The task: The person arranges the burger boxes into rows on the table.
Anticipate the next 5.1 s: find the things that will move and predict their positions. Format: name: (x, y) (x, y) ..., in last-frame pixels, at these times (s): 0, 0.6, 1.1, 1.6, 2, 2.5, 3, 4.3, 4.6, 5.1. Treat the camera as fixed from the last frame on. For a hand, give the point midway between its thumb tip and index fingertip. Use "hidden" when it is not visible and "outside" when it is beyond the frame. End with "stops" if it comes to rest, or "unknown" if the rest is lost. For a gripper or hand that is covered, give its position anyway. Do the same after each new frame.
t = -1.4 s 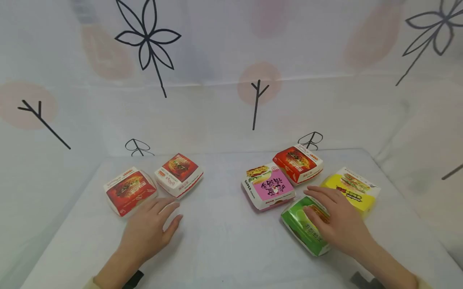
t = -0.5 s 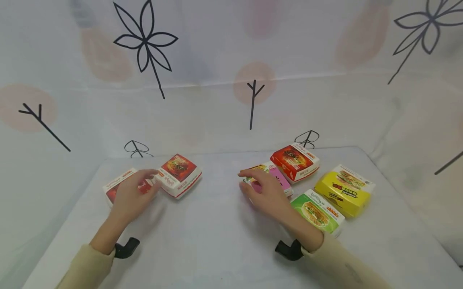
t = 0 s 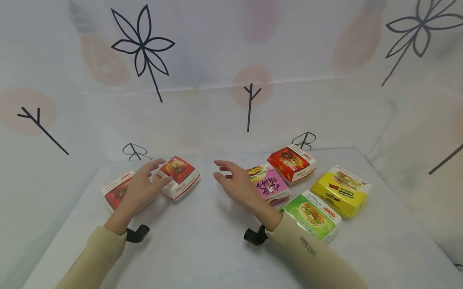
red and white burger box: (177, 177) (180, 177) (188, 177) (193, 174) (192, 173) (196, 175) stops
left hand: (174, 170) (183, 174) (192, 174) (197, 173) (190, 173) stops
right hand: (220, 168) (208, 169) (211, 169) (214, 170) (215, 174) (215, 173) (214, 169) (217, 172) (214, 173) (220, 174)

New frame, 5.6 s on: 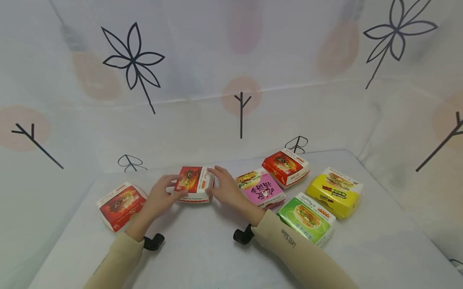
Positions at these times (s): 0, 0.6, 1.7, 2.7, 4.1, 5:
red and white burger box: (195, 184) (193, 183) (196, 178) (194, 174) stops
red and white burger box: (122, 206) (122, 206) (122, 206) (122, 206) (135, 213) (177, 220)
left hand: (191, 185) (186, 184) (192, 182) (179, 177) (132, 207) (177, 212)
right hand: (213, 179) (211, 183) (214, 181) (211, 181) (213, 191) (211, 194)

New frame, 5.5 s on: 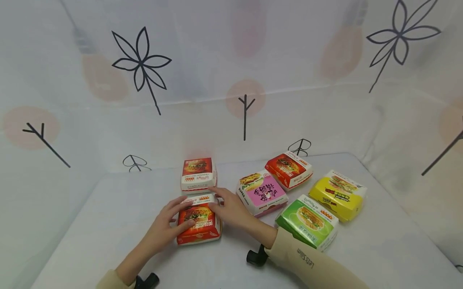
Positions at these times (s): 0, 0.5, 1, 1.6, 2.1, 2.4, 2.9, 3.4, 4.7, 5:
left hand: (200, 212) (201, 209) (194, 206) (192, 210) (191, 217) (191, 218) (191, 217) (186, 219) (196, 215) (195, 215)
right hand: (213, 196) (215, 199) (222, 207) (223, 214) (217, 211) stops

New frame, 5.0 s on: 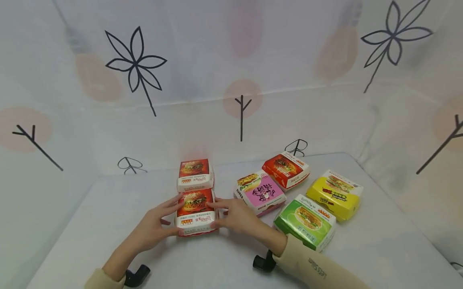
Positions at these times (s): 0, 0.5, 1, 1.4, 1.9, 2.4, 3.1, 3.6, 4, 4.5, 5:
pink burger box: (260, 193) (260, 193) (260, 193) (260, 193) (260, 193) (260, 193) (259, 193) (254, 189) (249, 184) (244, 180) (243, 179)
left hand: (193, 217) (192, 218) (191, 218) (189, 218) (189, 219) (189, 220) (189, 219) (188, 213) (196, 185) (227, 172) (236, 178)
right hand: (213, 215) (211, 213) (213, 211) (234, 195) (269, 172) (275, 176) (272, 181) (267, 178) (262, 174) (258, 169) (255, 168)

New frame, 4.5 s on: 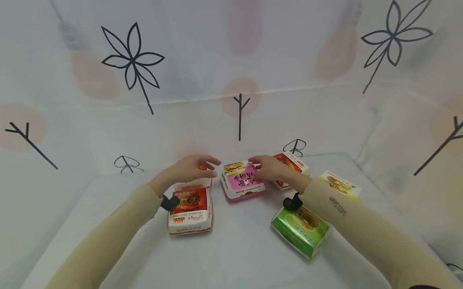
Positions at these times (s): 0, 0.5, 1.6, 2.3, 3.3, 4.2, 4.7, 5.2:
left hand: (225, 172) (234, 178) (233, 174) (239, 179) (230, 173) (238, 173) stops
right hand: (256, 169) (254, 168) (254, 169) (256, 172) (262, 168) (256, 173) (254, 171) (276, 166)

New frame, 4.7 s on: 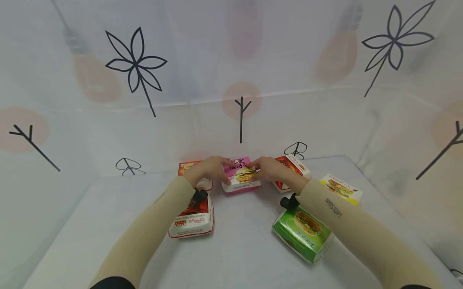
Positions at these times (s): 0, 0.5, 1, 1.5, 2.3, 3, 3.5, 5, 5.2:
green burger box: (303, 230) (303, 230) (303, 230) (304, 230) (287, 225) (269, 217) (264, 218) (254, 214) (252, 213)
left hand: (240, 175) (239, 176) (238, 176) (238, 177) (238, 177) (238, 175) (239, 177) (245, 214) (246, 214)
right hand: (255, 173) (277, 169) (314, 204) (314, 218) (297, 214) (278, 210) (273, 209) (274, 205) (272, 205)

